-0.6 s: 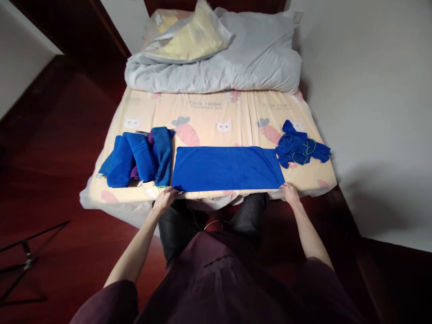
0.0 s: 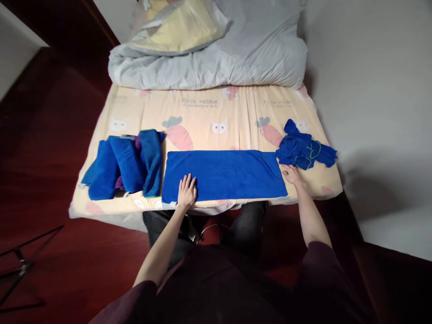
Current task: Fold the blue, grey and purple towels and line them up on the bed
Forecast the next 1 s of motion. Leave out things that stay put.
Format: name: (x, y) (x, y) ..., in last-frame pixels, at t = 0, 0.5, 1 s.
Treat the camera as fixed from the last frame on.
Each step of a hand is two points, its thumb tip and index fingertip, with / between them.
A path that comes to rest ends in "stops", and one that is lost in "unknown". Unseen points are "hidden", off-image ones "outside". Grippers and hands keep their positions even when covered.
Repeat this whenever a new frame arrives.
right hand: (284, 171)/(281, 166) (281, 143)/(283, 144) (218, 179)/(219, 166)

